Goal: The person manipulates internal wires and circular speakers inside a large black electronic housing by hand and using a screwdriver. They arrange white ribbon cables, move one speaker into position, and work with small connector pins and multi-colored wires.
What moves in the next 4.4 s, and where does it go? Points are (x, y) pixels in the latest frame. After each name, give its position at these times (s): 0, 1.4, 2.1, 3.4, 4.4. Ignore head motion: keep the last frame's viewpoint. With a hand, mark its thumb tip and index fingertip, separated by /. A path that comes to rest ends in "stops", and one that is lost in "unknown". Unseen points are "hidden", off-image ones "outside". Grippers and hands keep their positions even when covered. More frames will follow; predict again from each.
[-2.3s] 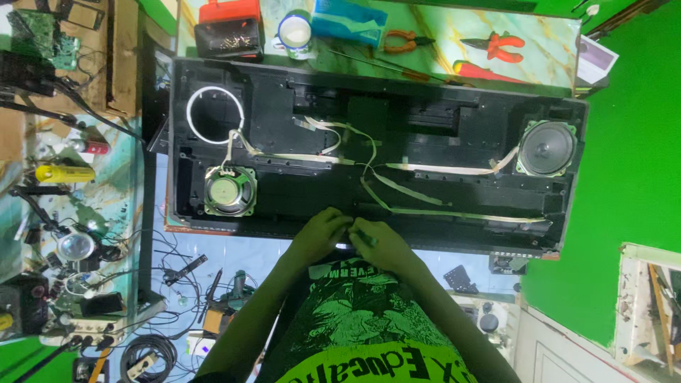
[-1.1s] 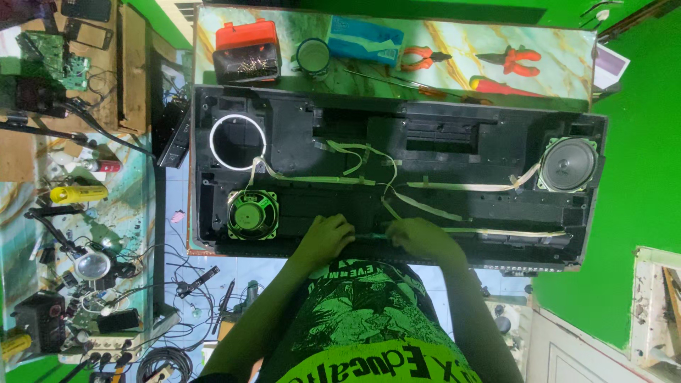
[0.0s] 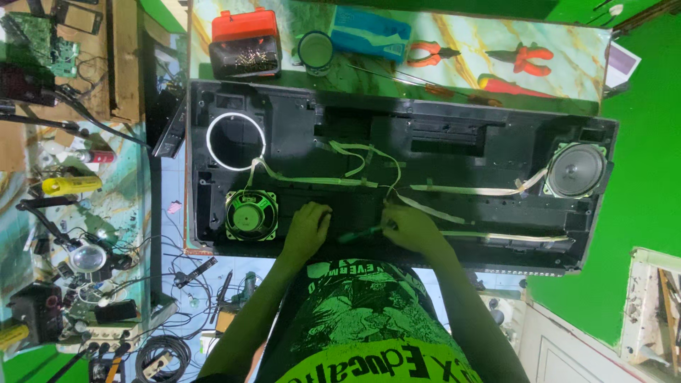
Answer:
teal toothbrush: (366, 232) (381, 222) (390, 209) (380, 205) (364, 199)
left hand: (329, 217)/(329, 209) (342, 218)/(343, 210) (348, 217)/(348, 210) (344, 215)/(344, 209) (323, 212)/(322, 207)
right hand: (385, 230)/(385, 224) (401, 224)/(403, 219) (412, 214)/(413, 210) (401, 215)/(406, 212) (382, 204)/(384, 200)

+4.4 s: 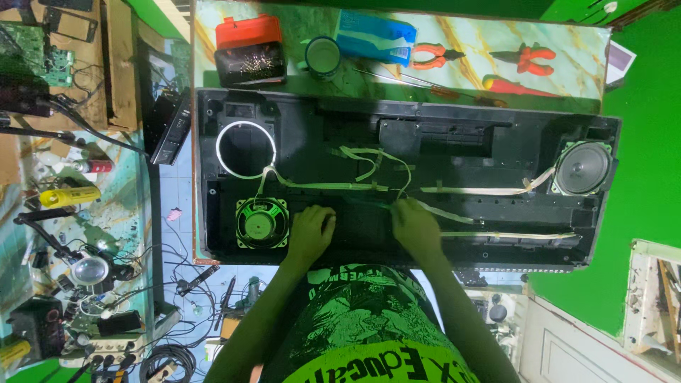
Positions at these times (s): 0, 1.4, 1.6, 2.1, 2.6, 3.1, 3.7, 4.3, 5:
teal toothbrush: (375, 205) (385, 207) (378, 211) (390, 207) (390, 221) (396, 223) (395, 223) (395, 210) (372, 233)
left hand: (333, 219)/(333, 214) (339, 219)/(338, 213) (343, 220)/(342, 215) (348, 222)/(347, 215) (351, 230)/(352, 224) (358, 232)/(359, 227) (360, 233)/(359, 227) (358, 233)/(358, 226) (333, 226)/(333, 219)
right hand: (393, 210)/(395, 206) (403, 216)/(408, 215) (398, 220)/(398, 210) (407, 222)/(411, 217) (412, 223)/(416, 220) (416, 231)/(418, 224) (417, 230)/(416, 224) (414, 221)/(415, 216) (394, 238)/(393, 232)

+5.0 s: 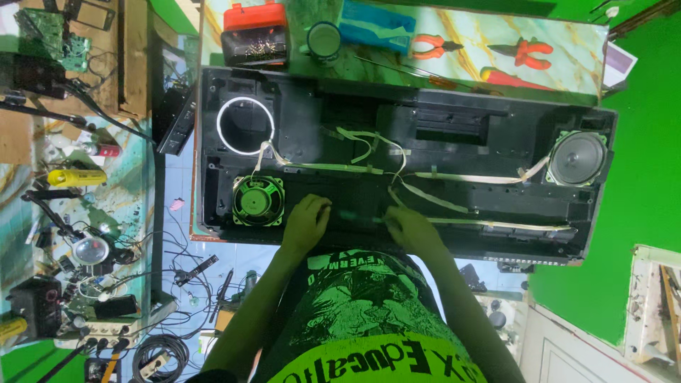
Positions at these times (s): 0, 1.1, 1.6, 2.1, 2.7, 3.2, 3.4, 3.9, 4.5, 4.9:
teal toothbrush: (366, 218) (356, 212) (352, 217) (354, 228) (360, 227) (360, 223) (364, 192) (357, 208) (358, 189) (353, 212)
right hand: (388, 223)/(387, 218) (379, 222)/(377, 220) (373, 221)/(370, 221) (378, 231)/(376, 229) (386, 232)/(383, 226) (384, 228)/(383, 225) (385, 201)/(384, 196) (380, 213)/(378, 206) (381, 201)/(375, 192) (374, 220)/(366, 214)

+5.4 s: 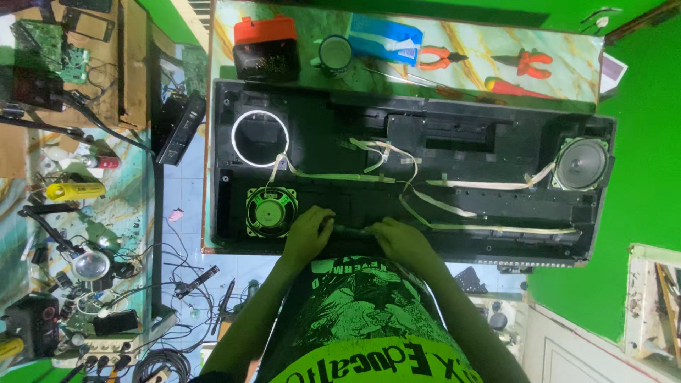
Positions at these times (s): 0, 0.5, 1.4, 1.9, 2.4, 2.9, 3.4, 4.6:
teal toothbrush: (354, 230) (353, 223) (368, 201) (373, 204) (363, 232) (363, 239) (364, 241) (355, 236)
left hand: (331, 222)/(331, 214) (330, 223)/(331, 216) (331, 225)/(331, 218) (330, 225)/(331, 217) (340, 231)/(343, 219) (337, 226)/(339, 214) (342, 239)/(345, 223) (330, 229)/(332, 224)
right hand: (375, 236)/(368, 230) (373, 233)/(365, 226) (391, 212)/(385, 207) (392, 218)/(387, 210) (384, 240)/(378, 235) (385, 242)/(381, 240) (382, 244)/(382, 247) (357, 238)/(364, 235)

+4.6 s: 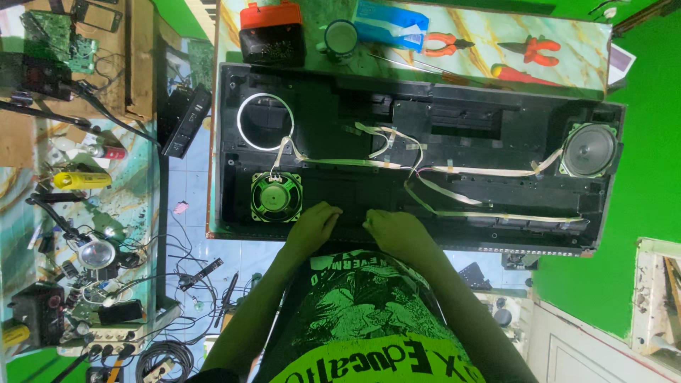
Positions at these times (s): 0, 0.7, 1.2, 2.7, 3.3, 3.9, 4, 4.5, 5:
teal toothbrush: (362, 224) (367, 222) (350, 226) (345, 199) (334, 192) (340, 193) (341, 193) (345, 188) (350, 195)
left hand: (336, 217)/(339, 212) (328, 216)/(337, 209) (326, 212)/(335, 206) (328, 211)/(329, 203) (329, 202)/(330, 195) (318, 183)/(318, 173) (315, 180)/(318, 170) (313, 179)/(315, 173) (304, 183)/(310, 175)
right hand: (364, 226)/(371, 224) (374, 220)/(379, 222) (357, 234)/(358, 232) (356, 205)/(358, 199) (352, 209)/(351, 203) (352, 210)/(355, 208) (353, 211)/(353, 199) (358, 205)/(360, 202) (363, 212)/(361, 207)

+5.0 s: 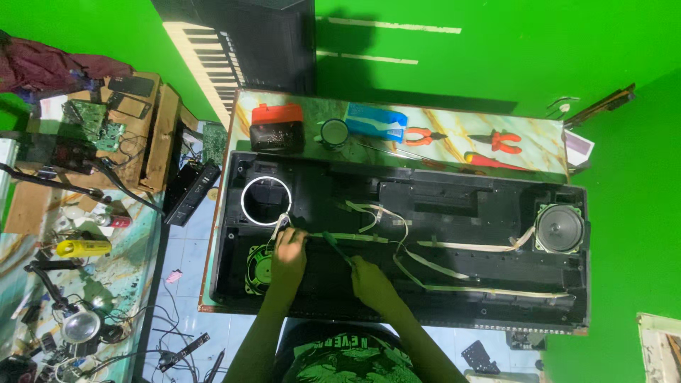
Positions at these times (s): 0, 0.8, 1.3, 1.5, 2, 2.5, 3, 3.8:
teal toothbrush: (340, 251) (324, 251) (332, 250) (345, 246) (351, 249) (352, 251) (353, 248) (342, 252)
left hand: (298, 240)/(304, 232) (302, 238)/(304, 232) (305, 236)/(307, 230) (306, 236)/(307, 230) (306, 236)/(306, 231) (307, 236)/(309, 230) (310, 236)/(312, 230) (313, 238)/(312, 232)
right hand: (353, 268)/(351, 263) (330, 271)/(333, 271) (333, 267)/(337, 269) (344, 262)/(348, 263) (349, 261)/(353, 262) (349, 265)/(354, 266) (351, 268)/(356, 266) (341, 274)/(348, 263)

